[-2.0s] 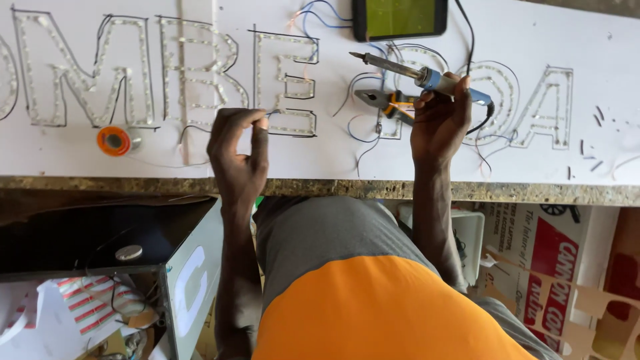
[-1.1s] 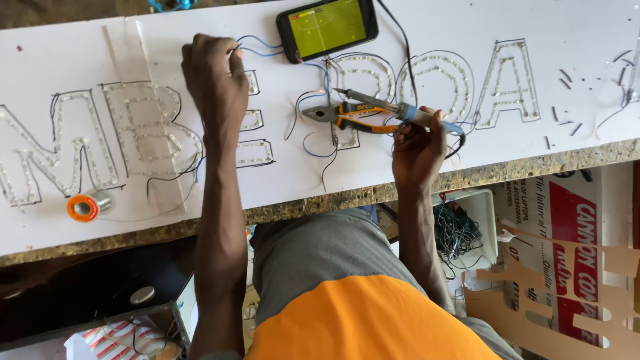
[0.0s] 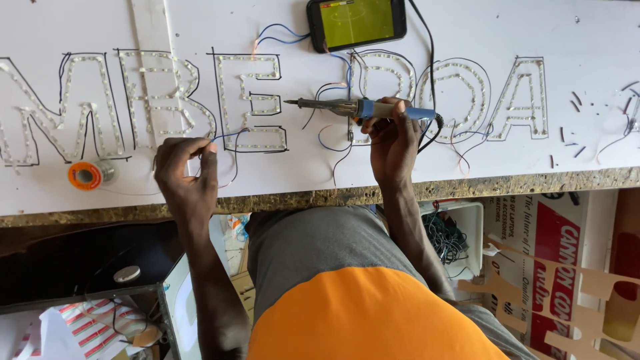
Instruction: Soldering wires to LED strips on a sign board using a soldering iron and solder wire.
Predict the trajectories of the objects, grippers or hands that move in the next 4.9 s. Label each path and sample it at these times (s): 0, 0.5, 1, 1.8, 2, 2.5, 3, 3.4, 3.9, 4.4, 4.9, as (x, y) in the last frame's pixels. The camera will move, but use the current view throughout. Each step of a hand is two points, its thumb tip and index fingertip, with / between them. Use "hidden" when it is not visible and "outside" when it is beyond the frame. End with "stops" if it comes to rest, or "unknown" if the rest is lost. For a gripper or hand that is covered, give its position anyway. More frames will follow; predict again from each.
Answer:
blue-handled soldering iron: (365, 108) (328, 110) (325, 107) (319, 107) (319, 107) (290, 116) (279, 102) (280, 98) stops
short blue lead wire: (228, 135) (216, 136) (215, 135) (217, 136) (217, 137) (212, 137) (212, 136) (205, 134) (227, 137) (227, 137) (216, 135)
left hand: (210, 143)/(209, 142) (219, 155)/(219, 156) (212, 153)/(210, 154) (207, 149)/(208, 151) (207, 149)/(207, 150) (203, 146)/(204, 148) (209, 140)/(210, 144) (210, 147)/(214, 149) (226, 146)/(227, 146) (218, 144)/(221, 143) (199, 136)/(198, 138)
right hand: (402, 106)/(386, 102) (360, 99)/(346, 100) (357, 97)/(344, 98) (349, 96)/(337, 98) (350, 95)/(338, 99) (316, 107)/(312, 103) (305, 87)/(299, 89) (308, 83)/(298, 87) (313, 89)/(302, 91) stops

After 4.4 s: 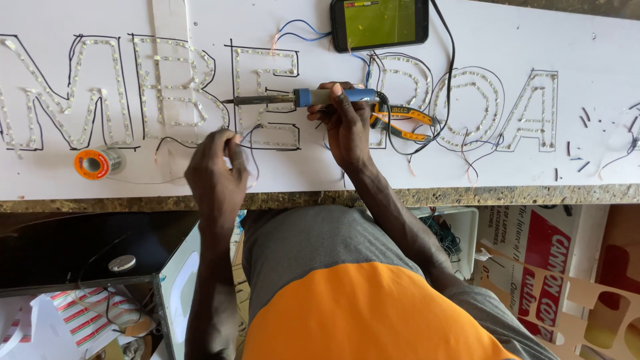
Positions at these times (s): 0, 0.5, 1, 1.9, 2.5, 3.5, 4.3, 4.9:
left hand: (233, 138)/(236, 137) (215, 129)/(214, 131) (220, 131)/(217, 134) (215, 131)/(215, 131) (215, 132)/(214, 132) (218, 133)/(217, 137) stops

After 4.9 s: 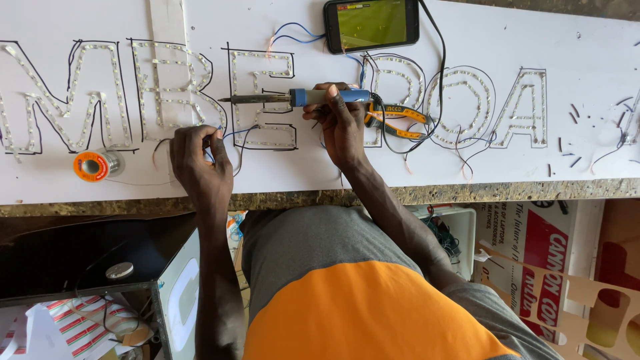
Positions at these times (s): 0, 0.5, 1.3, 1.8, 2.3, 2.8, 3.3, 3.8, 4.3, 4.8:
blue-handled soldering iron: (297, 97) (297, 98) (294, 105) (287, 110) stops
right hand: (332, 89)/(317, 87) (331, 90)/(316, 89) (326, 93)/(315, 92) (315, 93)/(306, 96) (311, 93)/(304, 97) (312, 94)/(304, 97) (311, 94)/(304, 97) (313, 94)/(305, 97) stops

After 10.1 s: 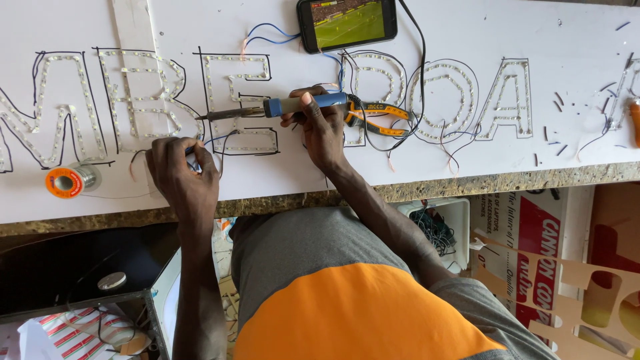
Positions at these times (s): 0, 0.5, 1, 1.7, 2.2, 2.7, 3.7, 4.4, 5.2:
blue-handled soldering iron: (272, 108) (275, 107) (279, 106) (521, 14) (453, 45) (438, 71) (417, 87) (458, 104) (365, 120)
left hand: (195, 143)/(197, 146) (195, 145)/(196, 148) (199, 147)/(194, 145) (175, 139)/(171, 135) (274, 135)/(272, 126) (299, 148)/(298, 140) (278, 146)/(278, 139) (340, 149)/(339, 140) (198, 161)/(195, 153)
right hand: (304, 95)/(291, 96) (308, 93)/(295, 94) (312, 100)/(299, 97) outside (480, 74)/(469, 59) (464, 94)/(453, 83) (444, 109)/(436, 95) (494, 124)/(471, 108) (397, 120)/(384, 124)

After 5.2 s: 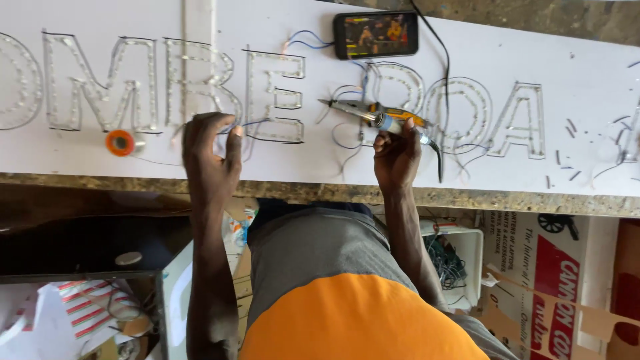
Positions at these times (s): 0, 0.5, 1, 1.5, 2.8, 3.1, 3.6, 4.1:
blue-handled soldering iron: (383, 120) (316, 131) (340, 107) (340, 111) (402, 84) (339, 94) (336, 77) (328, 96)
orange spool of solder wire: (124, 143) (126, 142) (193, 151) (292, 182) (304, 111) (299, 96) (309, 94) (293, 99)
left hand: (235, 128)/(235, 120) (142, 155)/(121, 121) (201, 154)/(184, 128) (308, 190)/(277, 158) (303, 118)/(289, 102) (306, 100)/(286, 91) (328, 105)/(311, 80) (315, 112)/(293, 88)
right hand: (412, 123)/(399, 125) (344, 136)/(332, 133) (373, 134)/(360, 109) (382, 136)/(367, 107) (391, 132)/(383, 130) (328, 129)/(336, 125) (336, 107)/(328, 108) (333, 129)/(324, 130)

